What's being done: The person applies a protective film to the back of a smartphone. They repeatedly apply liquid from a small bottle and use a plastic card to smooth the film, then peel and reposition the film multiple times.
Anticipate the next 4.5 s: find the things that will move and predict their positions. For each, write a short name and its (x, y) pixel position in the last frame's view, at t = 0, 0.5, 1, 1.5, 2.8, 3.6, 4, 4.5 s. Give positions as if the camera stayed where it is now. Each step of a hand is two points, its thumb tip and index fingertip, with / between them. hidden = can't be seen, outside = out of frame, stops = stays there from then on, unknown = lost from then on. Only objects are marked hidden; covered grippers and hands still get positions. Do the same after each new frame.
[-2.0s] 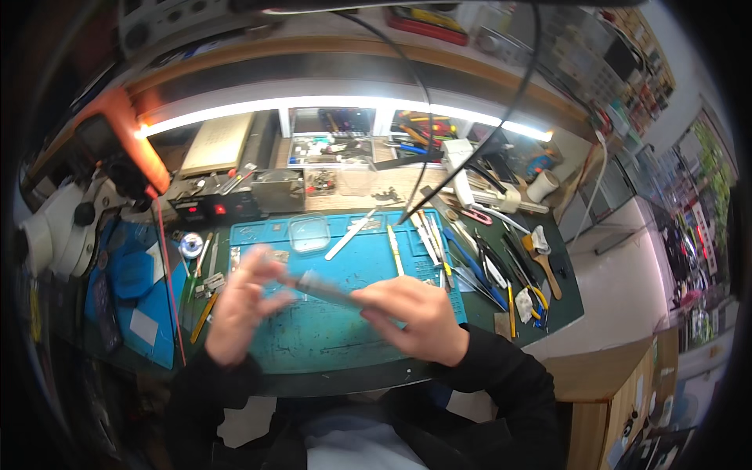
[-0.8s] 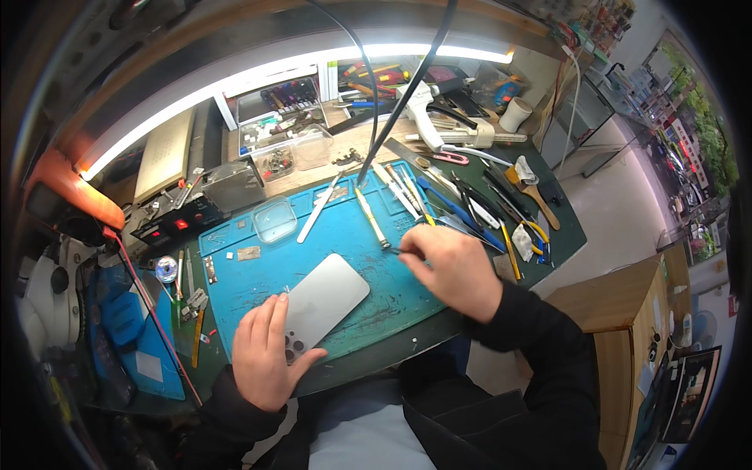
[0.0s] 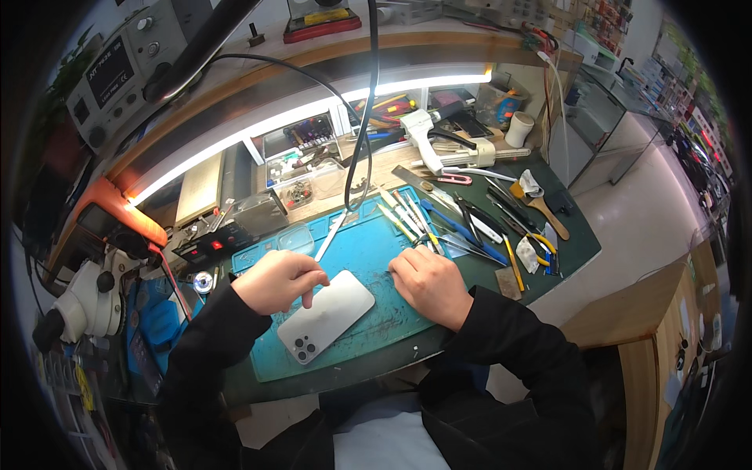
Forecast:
thin metal razor blade: (395, 268) (392, 268) (385, 271) (379, 273) (384, 260) (370, 279) (364, 284) (364, 285)
left hand: (317, 283)/(323, 280) (337, 412)/(366, 394) (227, 400)/(218, 370) (349, 373)/(356, 309) (272, 291)/(240, 242) (329, 380)/(281, 332) (337, 392)/(281, 341) (337, 397)/(281, 343)
right hand: (399, 274)/(402, 276) (402, 269)/(402, 268) (388, 269)/(389, 263) (388, 278)/(390, 274) (393, 268)/(390, 261) (370, 284)/(380, 284) (367, 290)/(376, 289) unknown

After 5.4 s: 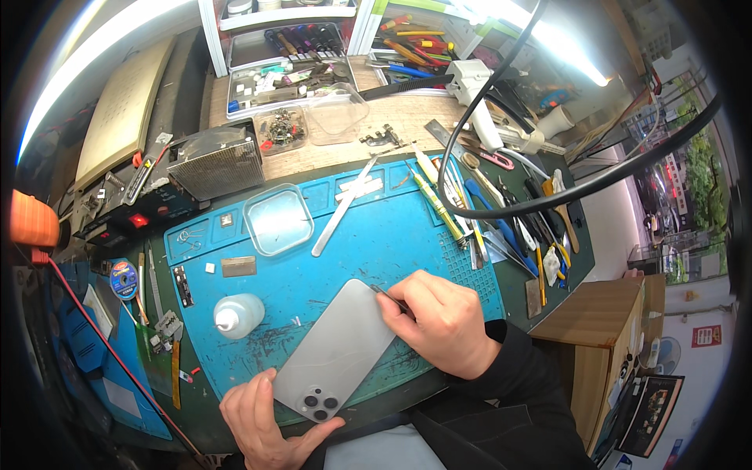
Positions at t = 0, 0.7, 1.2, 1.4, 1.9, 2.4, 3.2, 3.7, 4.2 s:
small plastic squeeze bottle: (239, 315) (239, 315) (239, 315) (239, 315) (239, 315) (247, 311) (313, 294) (323, 288) (328, 291)
thin metal razor blade: (383, 293) (379, 286) (379, 288) (377, 289) (369, 270) (366, 270) (360, 268) stops
left hand: (337, 424)/(261, 375) (335, 423)/(252, 374) (332, 419)/(251, 372) (332, 419)/(251, 372) (294, 420)/(231, 358) (245, 323)/(233, 275) (283, 307)/(313, 267) (285, 301)/(321, 263) (291, 300)/(325, 264)
right hand: (383, 297)/(401, 303) (381, 292)/(394, 295) (381, 296)/(393, 298) (380, 294)/(394, 299) (374, 281)/(391, 283) (373, 275)/(388, 276) (368, 277)/(382, 275) stops

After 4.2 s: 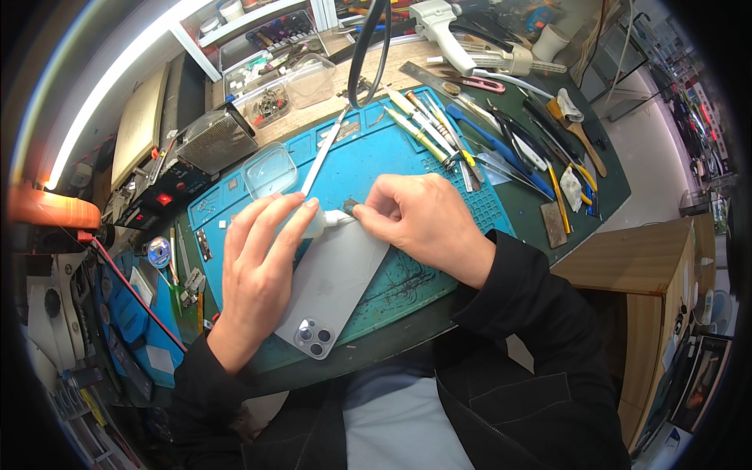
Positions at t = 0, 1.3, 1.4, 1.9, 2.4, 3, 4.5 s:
small plastic squeeze bottle: (308, 222) (244, 247) stops
thin metal razor blade: (351, 207) (358, 205) (358, 205) (357, 206) (356, 209) (356, 204) (370, 209)
left hand: (291, 243)/(309, 203) (256, 264)/(233, 218) (252, 264)/(229, 214) (253, 268)/(216, 212) (337, 352)/(299, 292) (337, 348)/(294, 288) (333, 340)/(283, 283)
right hand: (359, 214)/(377, 212) (364, 212)/(382, 212) (364, 212)/(383, 213) (363, 212)/(383, 212) (364, 216)/(381, 218) (361, 209)/(382, 210) (374, 218)/(395, 217)

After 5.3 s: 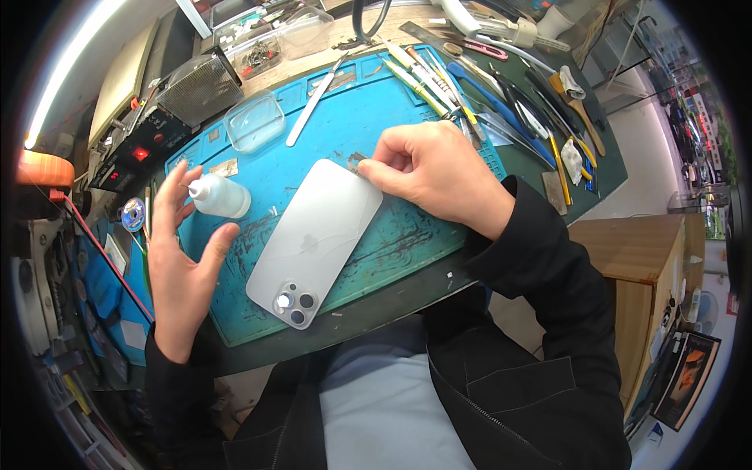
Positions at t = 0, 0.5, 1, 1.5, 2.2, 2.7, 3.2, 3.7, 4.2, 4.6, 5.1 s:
small plastic squeeze bottle: (220, 196) (258, 193) (294, 180) (305, 177) (295, 168) (218, 208) stops
thin metal razor blade: (358, 162) (356, 163) (353, 163) (352, 163) (351, 162) (352, 164) (354, 162) (353, 166) (340, 158) stops
left hand: (228, 225)/(187, 163) (253, 218)/(258, 153) (273, 208)/(296, 157) (281, 204)/(312, 154) (268, 194)/(287, 141) (223, 234)/(190, 187) (247, 307)/(177, 260) (313, 318)/(247, 252) stops
right hand: (363, 168)/(383, 173) (363, 172)/(384, 174) (355, 171)/(378, 166) (353, 169)/(379, 173) (352, 171)/(377, 172) (356, 174)/(377, 168) (355, 174)/(380, 169) (360, 176)/(379, 173) (345, 166)/(364, 163) (346, 160)/(371, 167) (345, 165)/(364, 164)

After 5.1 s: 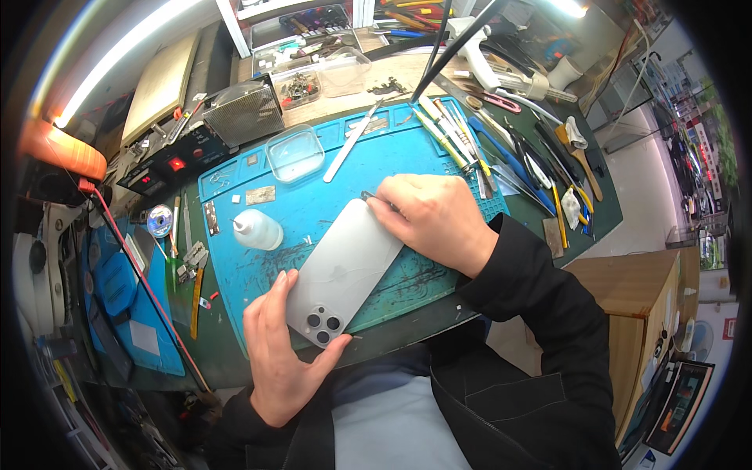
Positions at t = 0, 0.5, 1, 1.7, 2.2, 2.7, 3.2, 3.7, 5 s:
silver smartphone: (344, 273) (350, 269) (335, 288) stops
small plastic squeeze bottle: (259, 230) (259, 230) (259, 230) (259, 230) (259, 230) (259, 230) (259, 230) (259, 230) (291, 245)
thin metal razor blade: (369, 196) (371, 193) (383, 236) (372, 240) (371, 244) (372, 244) (367, 248) (374, 239) (357, 237)
left hand: (334, 340)/(283, 274) (338, 332)/(292, 262) (310, 339)/(265, 270) (316, 349)/(254, 273) (316, 350)/(248, 272) (316, 350)/(247, 272) (317, 350)/(252, 273) (310, 346)/(245, 266) (278, 266)/(283, 224)
right hand: (374, 204)/(390, 204) (374, 199)/(391, 200) (396, 238)/(393, 230) (384, 242)/(387, 234) (384, 248)/(388, 237) (385, 246)/(388, 238) (381, 248)/(378, 241) (388, 234)/(384, 214) (374, 235)/(380, 229)

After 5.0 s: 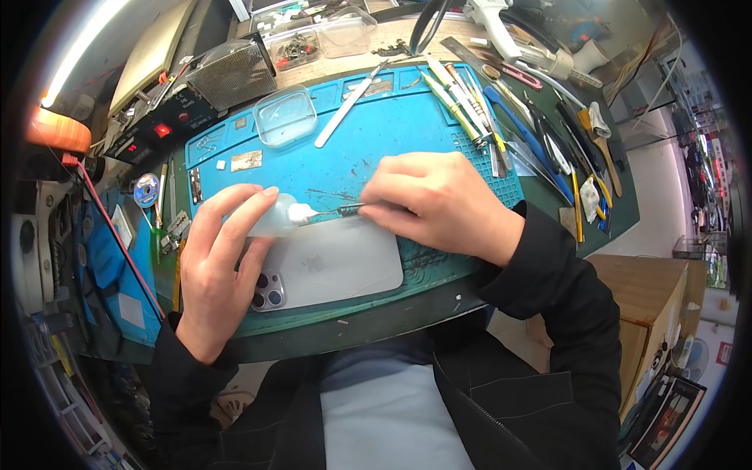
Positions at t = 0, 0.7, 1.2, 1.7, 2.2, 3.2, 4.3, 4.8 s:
small plastic squeeze bottle: (274, 216) (268, 219) (274, 225) (282, 216) (281, 223) (279, 216) (237, 195) (237, 195)
left hand: (263, 238)/(267, 193) (260, 240)/(260, 196) (262, 245)/(272, 204) (263, 236)/(286, 196) (261, 238)/(284, 204) (257, 231)/(278, 191) (289, 319)/(221, 239) (290, 317)/(218, 236)

